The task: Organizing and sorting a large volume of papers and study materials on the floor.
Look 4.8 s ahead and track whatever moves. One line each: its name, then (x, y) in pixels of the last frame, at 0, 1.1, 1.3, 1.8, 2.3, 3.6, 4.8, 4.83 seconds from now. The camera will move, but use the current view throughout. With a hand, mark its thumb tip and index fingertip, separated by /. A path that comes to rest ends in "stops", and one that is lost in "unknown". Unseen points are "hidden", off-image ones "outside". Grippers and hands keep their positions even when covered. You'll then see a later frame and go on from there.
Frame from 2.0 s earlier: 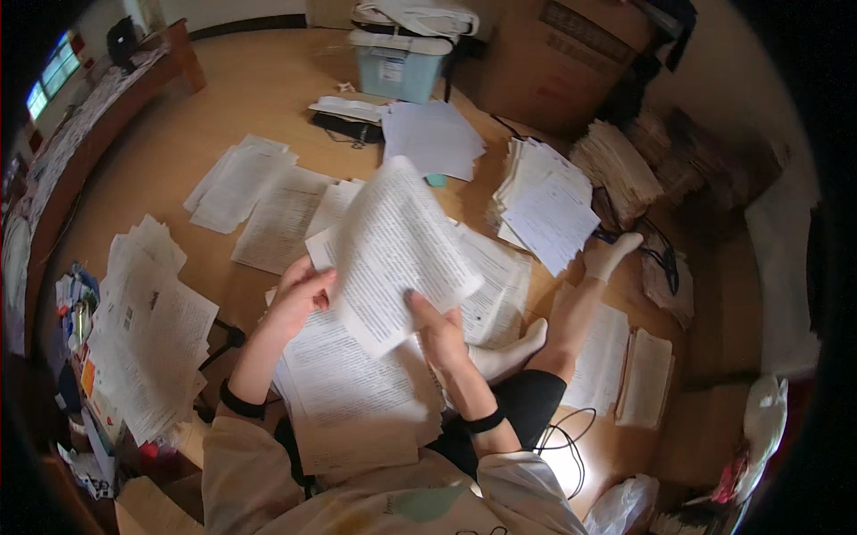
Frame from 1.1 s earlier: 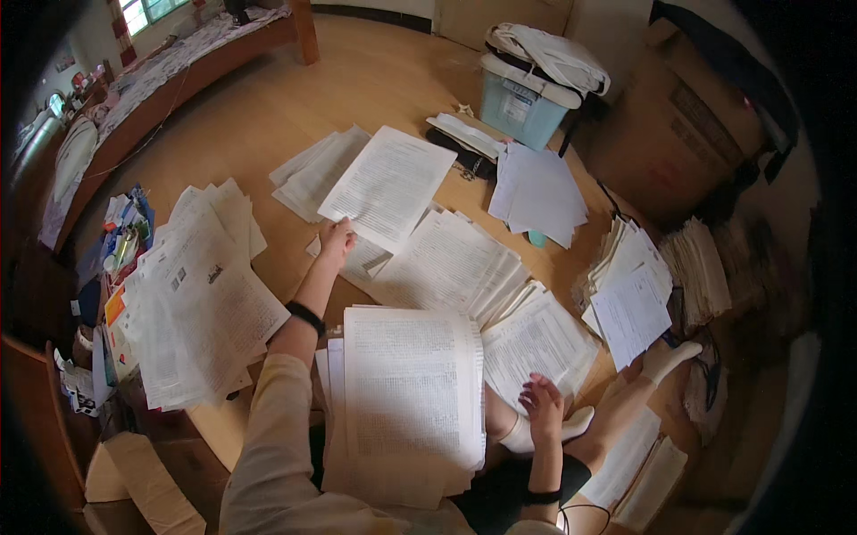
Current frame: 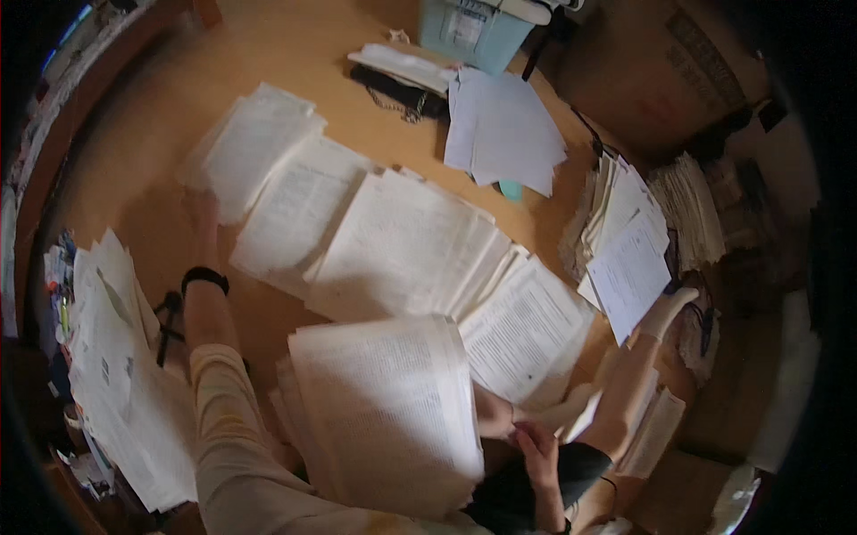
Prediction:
folded printed exam paper: (386, 408) (397, 402) (392, 407) (397, 417) (398, 418) (447, 479) (471, 477) (482, 472)
stack of study papers: (378, 421) (384, 411) (381, 414) (385, 421) (380, 421) (402, 530) stops
left hand: (204, 191)/(199, 180) (352, 402)/(314, 362) (351, 398)/(309, 361) (346, 397)/(305, 362) (323, 336)/(319, 318) outside/(428, 504) (372, 457)/(372, 427) (378, 456)/(378, 424)
right hand: (519, 435)/(517, 427) (448, 431)/(453, 403) (443, 431)/(455, 401) (468, 404)/(476, 410) (465, 407)/(469, 414) (505, 489)/(499, 486) (499, 472)/(487, 454) (518, 459)/(504, 450)

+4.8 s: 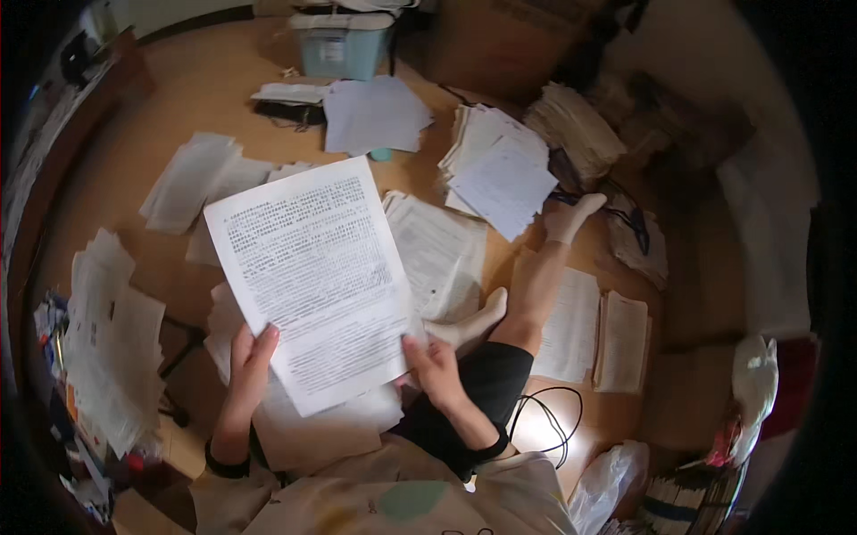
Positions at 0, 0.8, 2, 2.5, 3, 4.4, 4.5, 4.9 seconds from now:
folded printed exam paper: (316, 284) (484, 182) (484, 182) (484, 182) hidden hidden hidden hidden
printed text sheet: hidden (302, 338) (355, 304) (557, 174) (502, 184) (483, 183) (483, 183) hidden
printed text sheet: hidden hidden (286, 338) (286, 338) (311, 332) (322, 313) (390, 236) (507, 206)
stack of study papers: (321, 425) (311, 361) (280, 366) (312, 361) (309, 360) (297, 379) (306, 362) (312, 358)
left hand: (273, 329)/(275, 309) (253, 317)/(228, 288) (343, 373)/(351, 364) (264, 303)/(245, 268) (236, 274)/(232, 276) (260, 277)/(256, 279) (261, 280)/(256, 281) (256, 279)/(246, 292)
right hand: (412, 337)/(401, 336) (512, 233)/(513, 239) (445, 335)/(421, 314) (579, 213)/(588, 191) (480, 225)/(481, 203) (401, 257)/(397, 259) (466, 217)/(462, 222) (507, 231)/(510, 234)

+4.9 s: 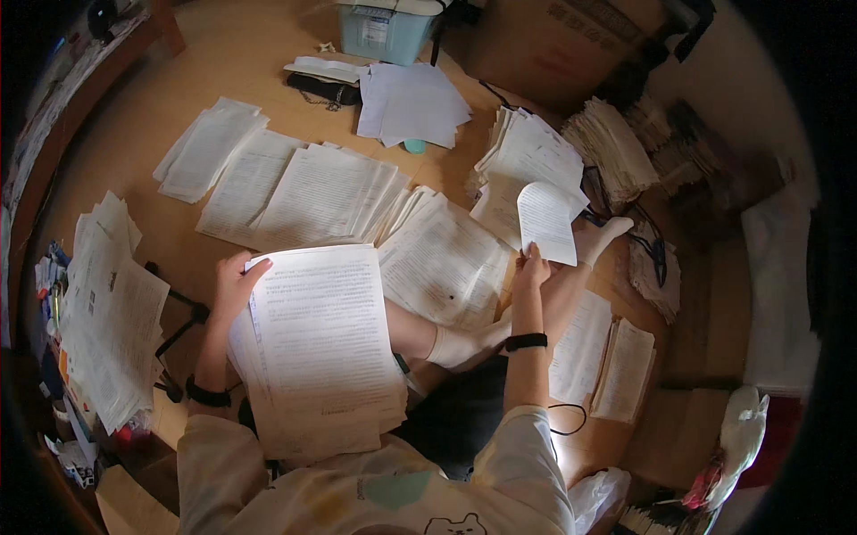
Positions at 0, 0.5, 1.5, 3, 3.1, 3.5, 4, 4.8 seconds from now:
printed text sheet: (538, 218) (533, 194) (533, 194) hidden hidden hidden hidden hidden
printed question sheet: (325, 334) (323, 336) (341, 361) (536, 206) (539, 207) (535, 205) (529, 200) (537, 212)
folded double-page exam paper: hidden hidden (322, 261) (314, 297) (316, 298) (278, 266) (398, 327) (349, 309)
left hand: (270, 263)/(257, 274) (266, 255)/(261, 271) (273, 252)/(272, 250) (220, 264)/(221, 269) (221, 267)/(222, 271) (192, 271)/(195, 268) (309, 387)/(311, 380) (302, 381)/(298, 378)
right hand: (533, 242)/(534, 246) (477, 242)/(462, 245) (400, 288)/(401, 284) (549, 259)/(547, 261) (549, 262)/(547, 263) (540, 255)/(537, 252) (516, 253)/(513, 254) (513, 254)/(514, 256)

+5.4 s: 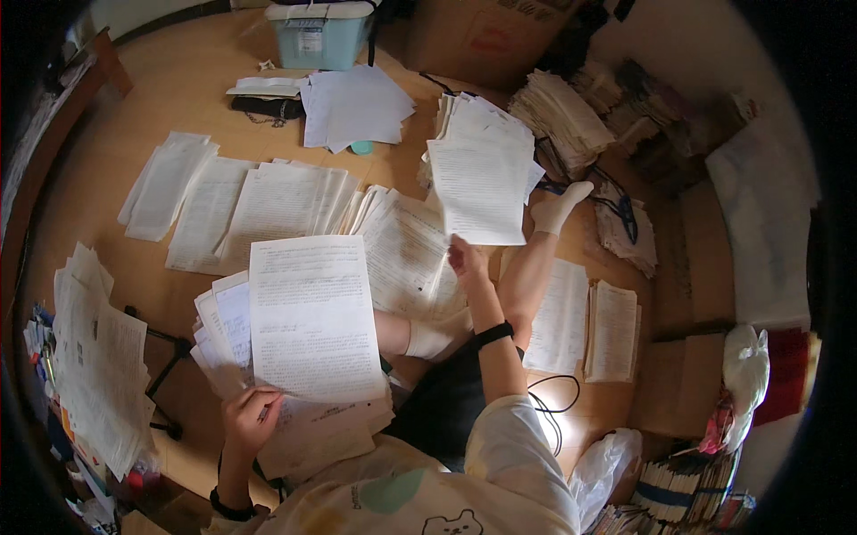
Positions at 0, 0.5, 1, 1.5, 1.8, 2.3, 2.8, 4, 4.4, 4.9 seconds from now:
printed question sheet: (479, 191) (450, 194) (470, 185) (483, 179) stops
folded double-page exam paper: (315, 318) (313, 315) (307, 315) (312, 323) (311, 326) (333, 317) (355, 303) (219, 361) (225, 359) (318, 374)
left hand: (280, 398)/(274, 397) (277, 398)/(273, 397) (275, 401)/(270, 398) (303, 411)/(302, 408) (306, 414)/(302, 408) (263, 370)/(261, 355) (296, 385)/(281, 361) (163, 478)/(164, 445) (142, 430)/(159, 399) (199, 325)/(210, 311)
right hand: (454, 237)/(455, 240) (427, 241)/(431, 242) (484, 208)/(492, 203) (364, 362)/(360, 339) (332, 410)/(326, 397) (419, 345)/(415, 356) (469, 338)/(464, 346) (324, 424)/(315, 383) (351, 420)/(335, 400) (411, 388)/(390, 374)

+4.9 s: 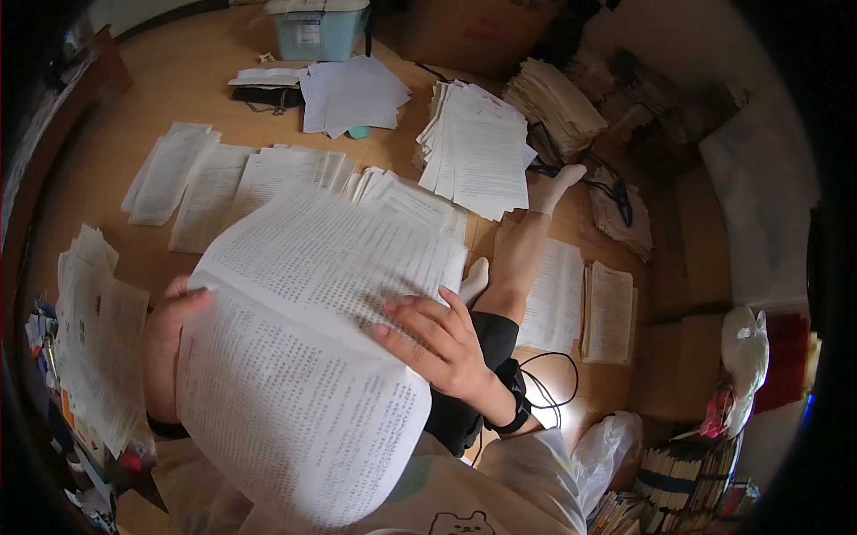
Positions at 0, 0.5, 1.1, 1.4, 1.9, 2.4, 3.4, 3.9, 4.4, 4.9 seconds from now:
folded double-page exam paper: (315, 334) (315, 352) (319, 340) (283, 357) (284, 473) (284, 472) (279, 438) (298, 411) (271, 333) (291, 349)
bluish-white answer sheet: (235, 299) (235, 299) (235, 299) (235, 299) (235, 299) (302, 330) (398, 270) (508, 170) (466, 168) (466, 168)
folded exam paper with red marks: hidden hidden hidden hidden hidden hidden (300, 311) (300, 311) (325, 276) (398, 291)
left hand: (201, 291)/(213, 280) (162, 309)/(166, 285) (278, 335)/(277, 315) (273, 350)/(270, 332) outside/(222, 529) (212, 516)/(216, 499) (222, 497)/(224, 481) (208, 427)/(212, 426) (221, 257)/(227, 251) (292, 242)/(297, 223)
right hand: (405, 346)/(384, 328) (419, 361)/(401, 324) (368, 372)/(351, 312) (340, 366)/(331, 348) (371, 310)/(381, 294) (367, 318)/(386, 328) (457, 271)/(454, 271) (551, 197)/(550, 199) (380, 288)/(377, 287) (446, 244)/(450, 246)

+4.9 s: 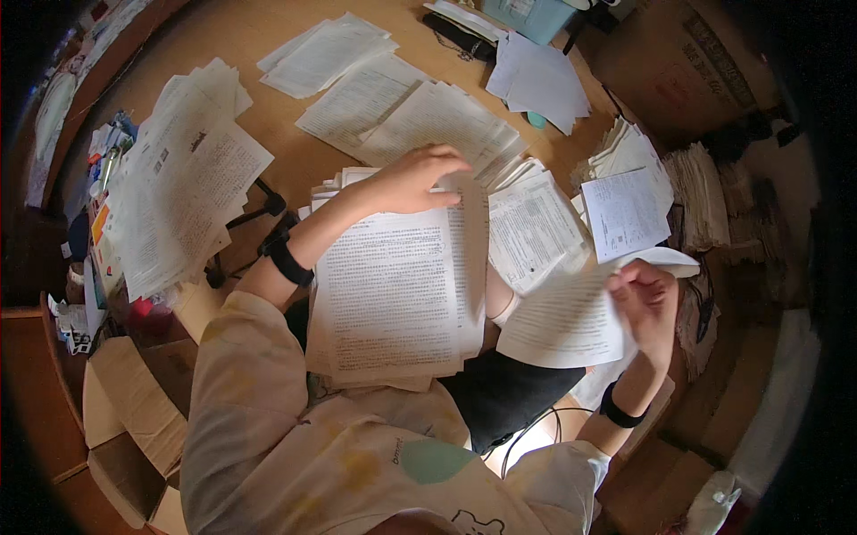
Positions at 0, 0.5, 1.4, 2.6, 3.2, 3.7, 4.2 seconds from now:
folded double-page exam paper: (388, 288) (424, 210) (394, 278) (435, 276) (521, 319) (425, 269) (388, 255)
folded exam paper with red marks: (583, 310) (362, 256) (275, 208) (265, 210) (436, 264) hidden hidden
left hand: (452, 189)/(464, 174) (346, 179)/(394, 193) (222, 217)/(233, 197) (250, 217)/(250, 207) (365, 211)/(376, 229) (323, 228)/(323, 226) (319, 222)/(326, 225)
right hand: (606, 281)/(608, 285) (416, 370)/(405, 352) (406, 372)/(402, 332) (500, 352)/(484, 357) (513, 354)/(504, 356) (478, 358)/(479, 343) (454, 289)/(465, 266)

